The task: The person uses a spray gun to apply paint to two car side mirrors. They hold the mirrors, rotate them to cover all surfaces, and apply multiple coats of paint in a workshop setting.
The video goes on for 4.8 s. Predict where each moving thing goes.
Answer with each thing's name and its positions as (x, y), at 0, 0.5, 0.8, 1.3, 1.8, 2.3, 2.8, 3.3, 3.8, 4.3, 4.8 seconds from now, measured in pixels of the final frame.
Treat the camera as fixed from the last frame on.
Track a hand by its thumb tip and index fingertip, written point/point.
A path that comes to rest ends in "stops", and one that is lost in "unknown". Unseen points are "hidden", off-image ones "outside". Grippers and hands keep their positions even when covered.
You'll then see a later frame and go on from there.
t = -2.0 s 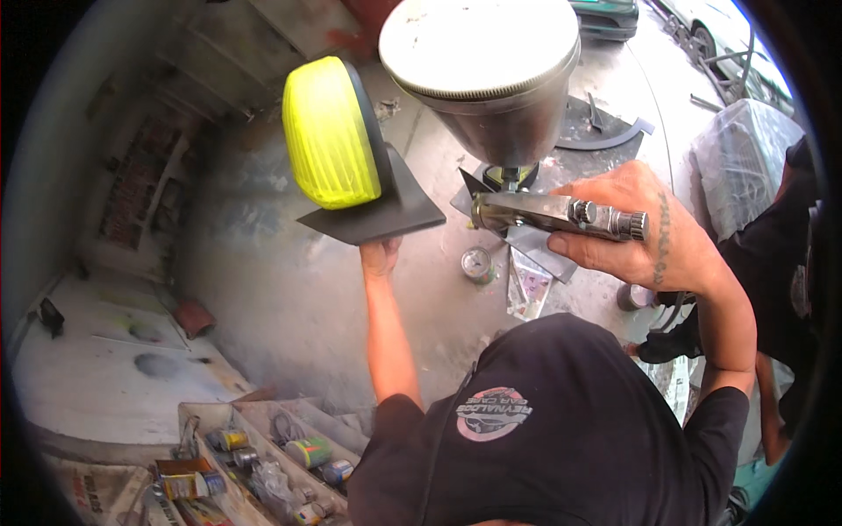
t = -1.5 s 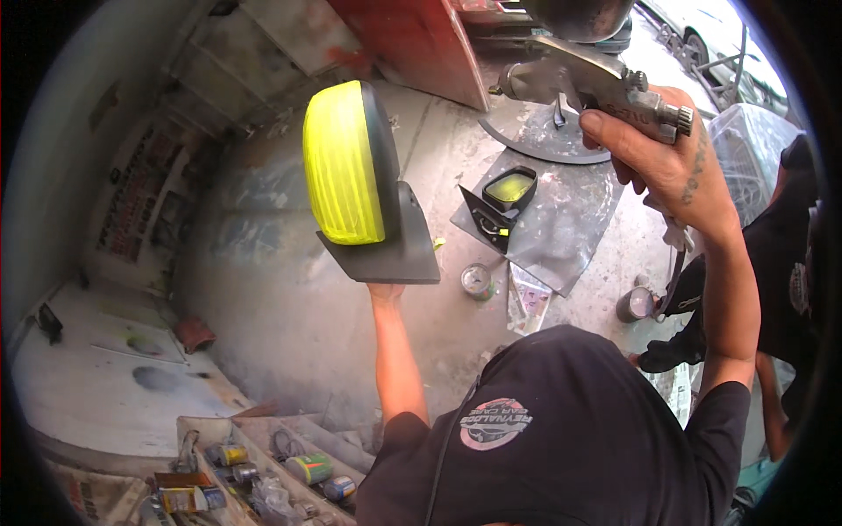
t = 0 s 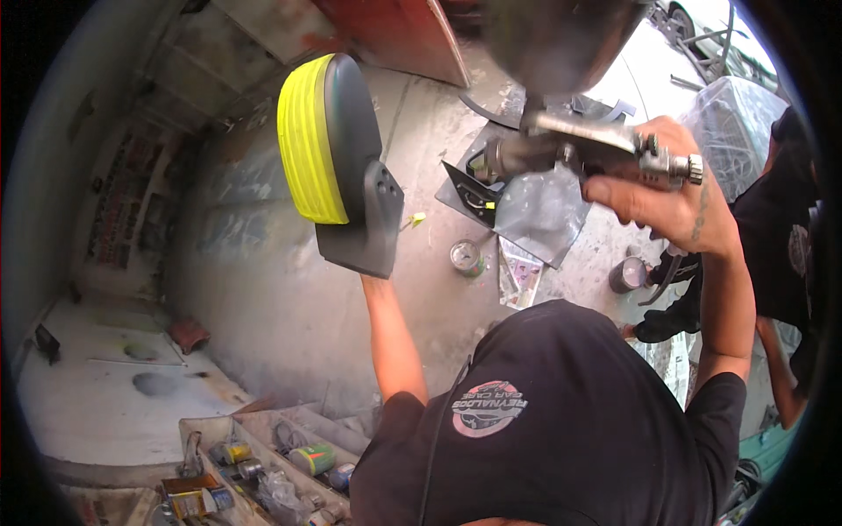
black side mirror with yellow-taped back: (337, 160) (337, 161) (336, 157) (331, 149) (314, 137) (329, 128) (330, 128) (337, 126) (314, 146) (307, 145) (312, 134)
metal paint spray gun with cup: (559, 138) (589, 89) (556, 186) (541, 137) (506, 167) (422, 201) (449, 167) (405, 206) (478, 169) (502, 149) (458, 228)
left hand: (335, 196)/(345, 165) (324, 203)/(345, 162) (325, 210)/(343, 175) (349, 225)/(360, 211) (381, 186)/(367, 183) (391, 159)/(376, 159) (388, 155)/(371, 155) (408, 166)/(385, 165) (378, 164)/(359, 162) stops
right hand: (600, 194)/(587, 156) (589, 158)/(593, 145) (600, 245)/(582, 219) (569, 217)/(571, 166) (547, 238)/(531, 203) (447, 244)/(451, 218) (471, 236)/(467, 193) (454, 260)/(430, 240) (488, 229)/(507, 224) (509, 219)/(526, 209) (475, 284)/(481, 257)

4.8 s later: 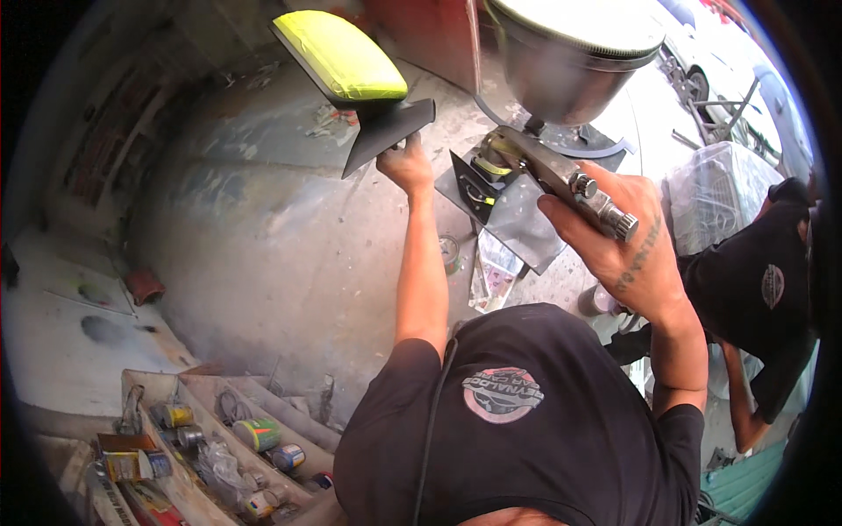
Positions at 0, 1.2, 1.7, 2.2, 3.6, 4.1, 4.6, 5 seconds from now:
black side mirror with yellow-taped back: (355, 79) (385, 84) (414, 93) (435, 97) (430, 92) (419, 62) (435, 75) (437, 79)
metal paint spray gun with cup: (542, 155) (552, 143) (562, 81) (548, 137) (691, 89) (679, 121) (734, 80) (714, 76)
left hand: (417, 123)/(396, 122) (438, 133)/(423, 129) (453, 146)/(433, 136) (471, 157)/(452, 144) (434, 182)/(434, 170) (402, 132)/(416, 110) (405, 127)/(421, 103) (404, 124)/(425, 101)
right hand: (546, 209)/(557, 185) (562, 200)/(565, 175) (568, 148)/(581, 132) (575, 180)/(578, 157) (687, 123)/(678, 124) (696, 177)/(688, 149) (722, 141)/(715, 111) (718, 138)/(710, 111)

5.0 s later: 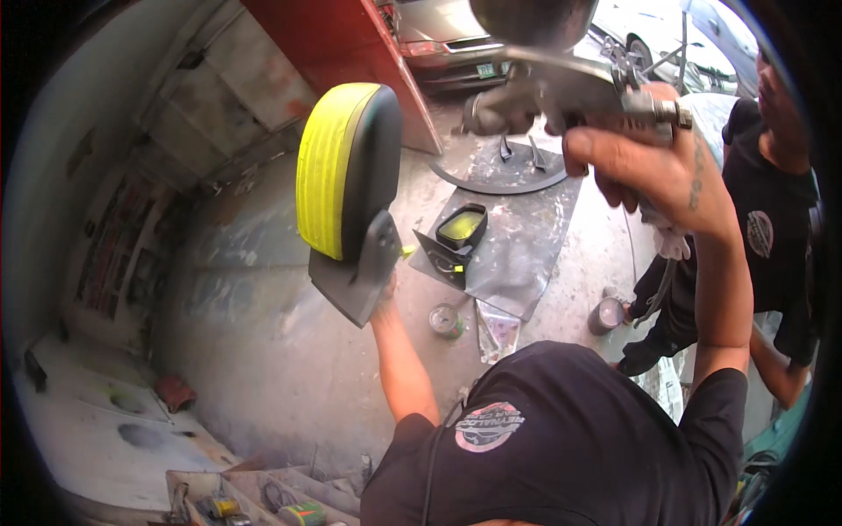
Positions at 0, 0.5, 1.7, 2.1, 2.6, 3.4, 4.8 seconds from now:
black side mirror with yellow-taped back: (350, 195) (349, 183) (314, 166) (326, 164) (337, 160) (343, 172) (303, 139)
metal paint spray gun with cup: (559, 85) (566, 124) (516, 135) (461, 176) (471, 179) (539, 66) (512, 145)
left hand: (334, 246)/(346, 219) (348, 250)/(364, 230) (311, 237)/(332, 211) (304, 226)/(325, 199) (323, 226)/(343, 204) (328, 224)/(348, 206) (307, 212)/(325, 208)
right hand: (585, 163)/(571, 132) (593, 201)/(565, 166) (515, 190)/(526, 181) (482, 231)/(476, 200) (491, 233)/(490, 207) (540, 120)/(547, 128) (512, 196)/(516, 193)

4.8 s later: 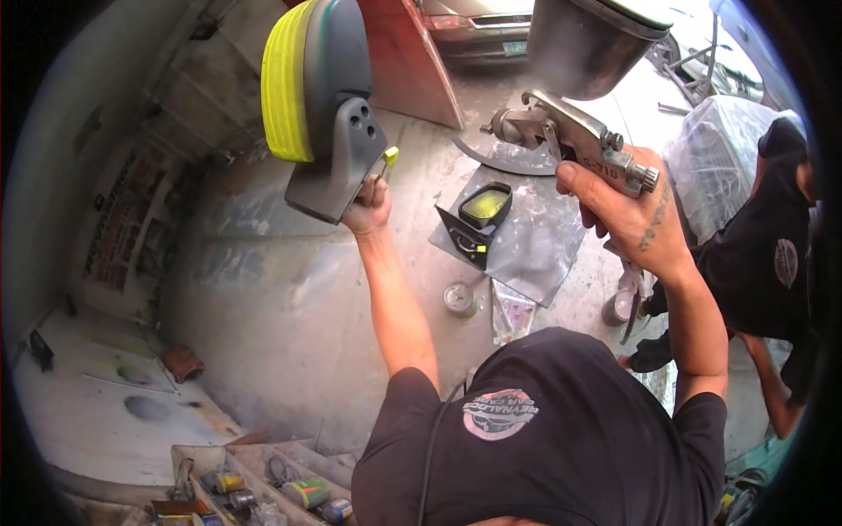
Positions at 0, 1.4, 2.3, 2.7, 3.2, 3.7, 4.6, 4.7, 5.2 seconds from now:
black side mirror with yellow-taped back: (325, 105) (313, 101) (331, 112) (327, 112) (329, 96) (323, 97) (309, 102) (318, 99) (350, 91)
metal paint spray gun with cup: (566, 125) (520, 194) (580, 160) (589, 218) (477, 263) (600, 192) (571, 141) (601, 127) (607, 102)
left hand: (327, 182)/(347, 179) (331, 171)/(345, 181) (354, 176)/(363, 188) (354, 175)/(363, 183) (376, 160)/(371, 153) (374, 155)/(368, 150) (339, 170)/(349, 151) (337, 170)/(351, 147) (348, 181)/(361, 155)
right hand: (564, 181)/(565, 178) (562, 256)/(565, 224) (599, 243)/(608, 215) (615, 288)/(615, 244) (512, 321)/(501, 278) (584, 268)/(592, 253) (568, 220)/(578, 218) (583, 203)/(587, 206) (616, 212)/(606, 172)

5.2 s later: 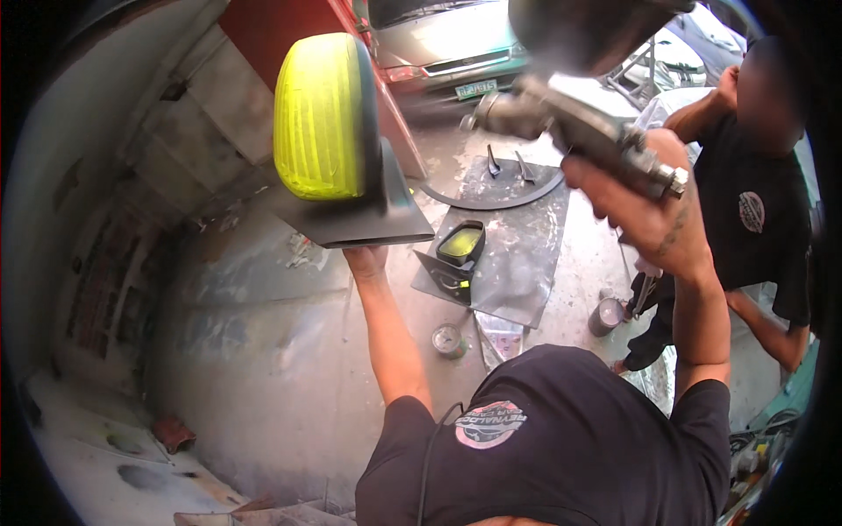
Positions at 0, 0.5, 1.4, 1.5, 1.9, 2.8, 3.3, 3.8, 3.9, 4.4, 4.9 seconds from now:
black side mirror with yellow-taped back: (337, 138) (362, 143) (399, 158) (392, 154) (381, 146) (382, 127) (374, 135) (383, 129) (390, 127) (359, 160) (293, 243)
metal paint spray gun with cup: (563, 112) (554, 190) (644, 57) (648, 66) (591, 172) (610, 200) (602, 200) (597, 165) (613, 141) (573, 225) (528, 297)
left hand: (341, 223)/(350, 198) (357, 202)/(376, 174) (418, 229)/(425, 206) (424, 225)/(424, 205) (413, 213)/(416, 223) (397, 208)/(404, 219) (382, 200)/(394, 206) (397, 173)/(403, 167) (398, 157)/(405, 144) (387, 205)/(386, 207) (361, 296)/(353, 300)
right hand: (586, 195)/(572, 163) (584, 233)/(578, 205) (651, 115)/(638, 99) (651, 131)/(638, 112) (617, 221)/(609, 197) (634, 244)/(628, 233) (616, 252)/(611, 234) (621, 229)/(609, 202) (622, 212)/(608, 184) (582, 257)/(578, 244) (528, 308)/(534, 304)

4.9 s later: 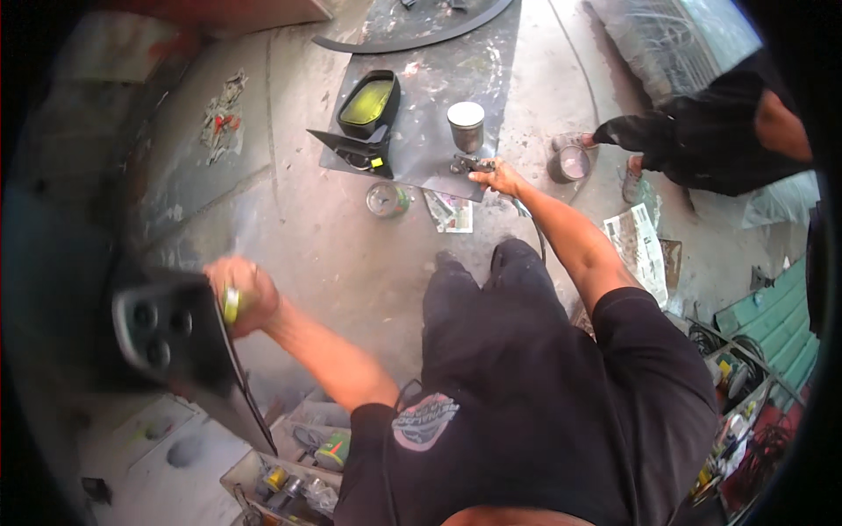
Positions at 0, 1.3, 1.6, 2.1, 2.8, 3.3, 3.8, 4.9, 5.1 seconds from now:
black side mirror with yellow-taped back: (118, 316) (102, 259) (130, 268) (68, 253) (232, 144) (351, 109) (260, 100) hidden hidden
left hand: (215, 321)/(216, 308) (215, 278)/(214, 259) (222, 263)/(229, 267) (211, 275)/(215, 273) (269, 270)/(280, 259) (246, 272)/(267, 229) (220, 332)/(198, 257) (78, 322)/(38, 323) (98, 310)/(58, 271)
right hand: (469, 174)/(478, 164) (486, 110)/(500, 92) (493, 162)/(499, 139) (251, 119)/(203, 96) (355, 94)/(311, 31) (462, 119)/(473, 72) (478, 82)/outside unknown

